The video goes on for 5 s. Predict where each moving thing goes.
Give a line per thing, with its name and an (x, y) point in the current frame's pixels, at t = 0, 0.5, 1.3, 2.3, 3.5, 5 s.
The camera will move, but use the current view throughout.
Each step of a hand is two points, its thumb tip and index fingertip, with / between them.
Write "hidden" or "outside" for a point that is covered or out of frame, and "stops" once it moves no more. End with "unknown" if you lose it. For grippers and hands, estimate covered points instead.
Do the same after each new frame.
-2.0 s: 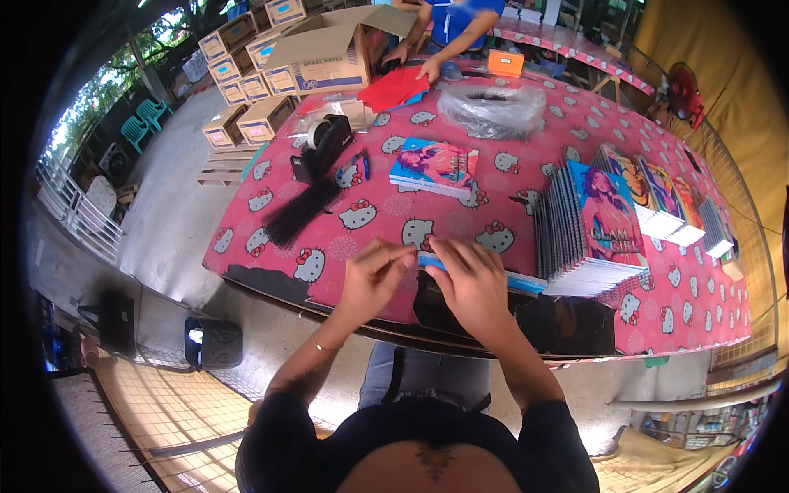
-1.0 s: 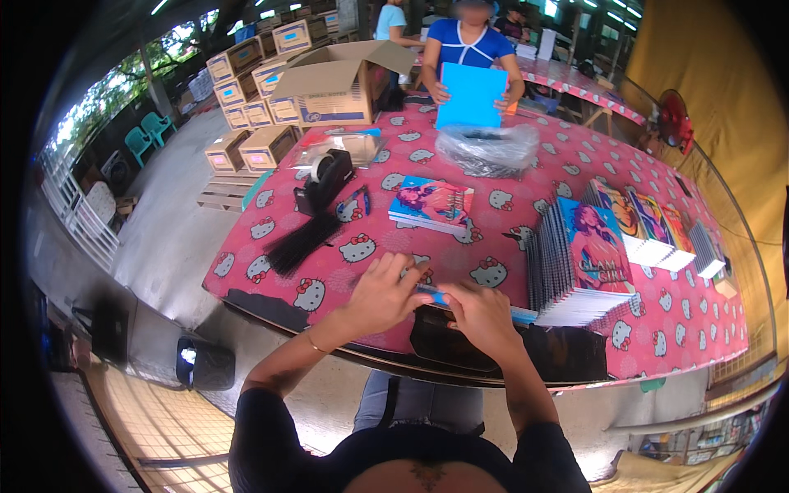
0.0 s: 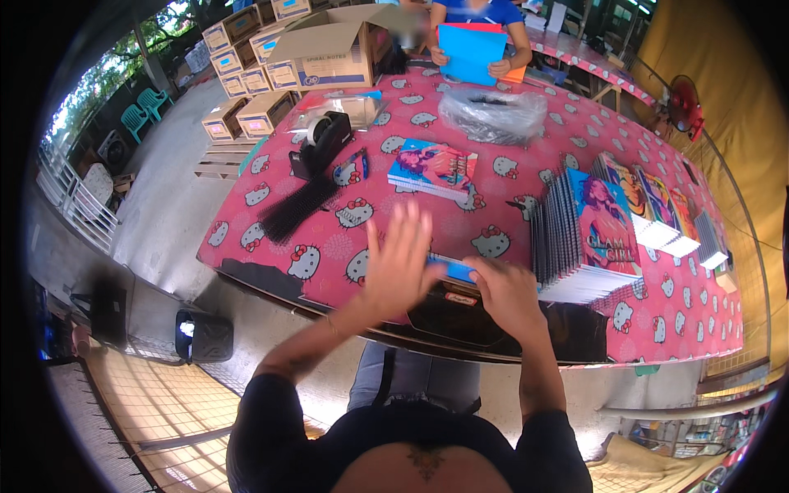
blue and pink illustrated notebook: (466, 272) (465, 274) (463, 279) (449, 272) (446, 276) (638, 211)
black spiral binding coil: (433, 255) (449, 258) (461, 267) (452, 263) (448, 264) (673, 216)
left hand: (443, 297)/(426, 244) (453, 281)/(448, 228) (458, 318)/(457, 273) (476, 321)/(479, 269) (490, 297)/(489, 284) (636, 189)/(649, 144)
right hand: (475, 275)/(468, 261) (469, 275)/(465, 257) (485, 290)/(489, 279) (479, 301)/(475, 282) (504, 298)/(504, 291) (616, 265)/(636, 240)

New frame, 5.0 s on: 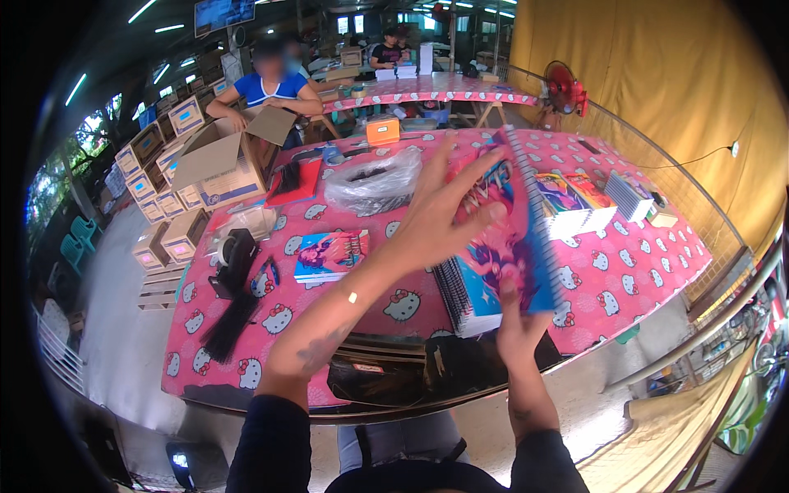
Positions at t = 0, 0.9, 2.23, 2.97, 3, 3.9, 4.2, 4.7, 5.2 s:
blue and pink illustrated notebook: (503, 228) (492, 245) stops
blue and pink illustrated notebook: (332, 253) (335, 256) (337, 278) (342, 267) (352, 280) (377, 348) (384, 345) (381, 346) (362, 351)
black spiral binding coil: (538, 216) (456, 255) stops
black spiral binding coil: hidden hidden hidden hidden hidden hidden hidden (232, 323) (256, 306)
left hand: (491, 210)/(490, 162) (339, 292)/(334, 270) (341, 304)/(339, 291) (323, 262)/(321, 257) (329, 270)/(327, 264) (367, 360)/(364, 333) (285, 335)/(276, 327) (250, 317)/(244, 313) (263, 307)/(259, 297)
right hand: (504, 284)/(517, 252) (397, 331)/(389, 310) (406, 325)/(398, 306) (398, 300)/(410, 273) (403, 308)/(413, 281) (408, 366)/(419, 334) (413, 356)/(422, 332) (416, 353)/(422, 329) (348, 355)/(344, 338)

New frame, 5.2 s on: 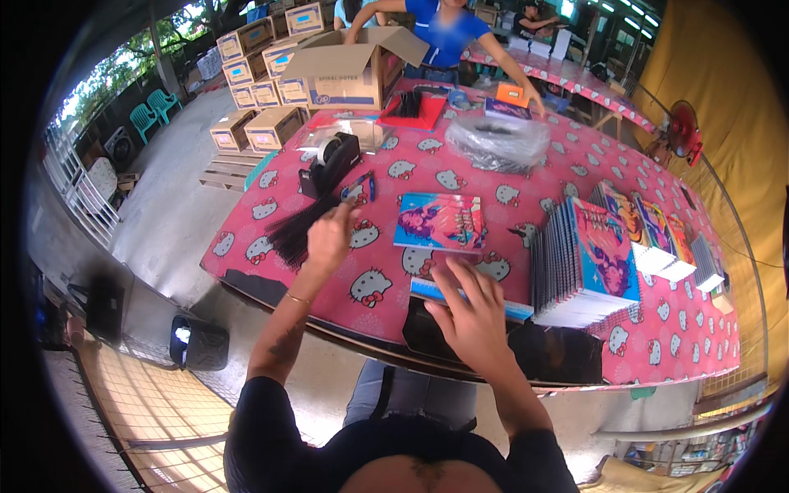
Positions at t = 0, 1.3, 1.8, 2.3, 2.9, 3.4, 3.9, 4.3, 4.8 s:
blue and pink illustrated notebook: (471, 301) (476, 300) (471, 300) (473, 298) (474, 299) (474, 303) (473, 308) (457, 302) (441, 300)
black spiral binding coil: (346, 213) (420, 274) (414, 273) (423, 275) (433, 279) (452, 284) (459, 294) (448, 289) (433, 289)
left hand: (354, 217)/(353, 206) (436, 287)/(425, 252) (416, 282)/(410, 278) (422, 292)/(426, 265) (444, 321)/(435, 270) (455, 326)/(455, 277) (457, 346)/(463, 313) (457, 347)/(457, 300) (464, 340)/(472, 291)
right hand: (439, 298)/(445, 279) (446, 294)/(446, 281) (446, 294)/(446, 291) (446, 292)/(447, 288) (469, 303)/(466, 289) (470, 302)/(469, 278) (498, 326)/(520, 285) (479, 314)/(486, 307) (479, 319)/(477, 311)

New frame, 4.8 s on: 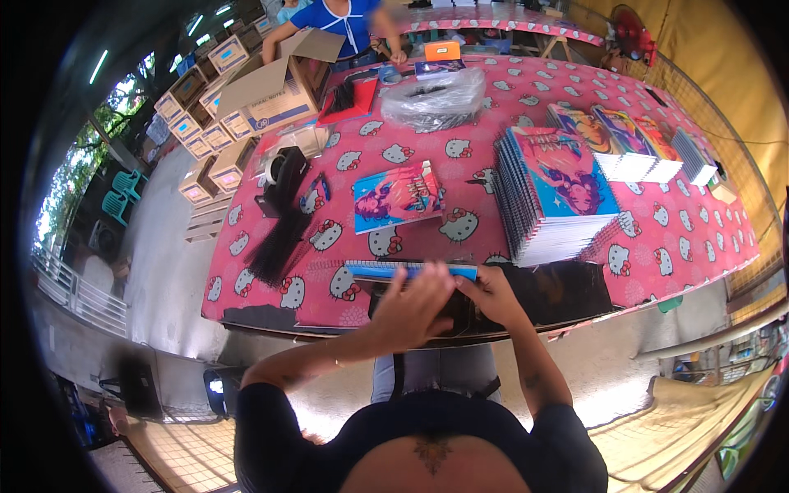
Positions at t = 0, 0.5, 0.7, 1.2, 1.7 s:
blue and pink illustrated notebook: (411, 271) (407, 266) (408, 265) (410, 262) (508, 146)
black spiral binding coil: (398, 263) (402, 257) (405, 256) (409, 255) (496, 127)
left hand: (447, 303)/(437, 252) (457, 314)/(452, 262) (461, 302)/(455, 253) (453, 275)/(451, 262) (418, 159)/(433, 133)
right hand: (454, 278)/(451, 271) (450, 278)/(447, 268) (450, 281)/(449, 269) (472, 272)/(474, 266) (591, 224)/(614, 197)

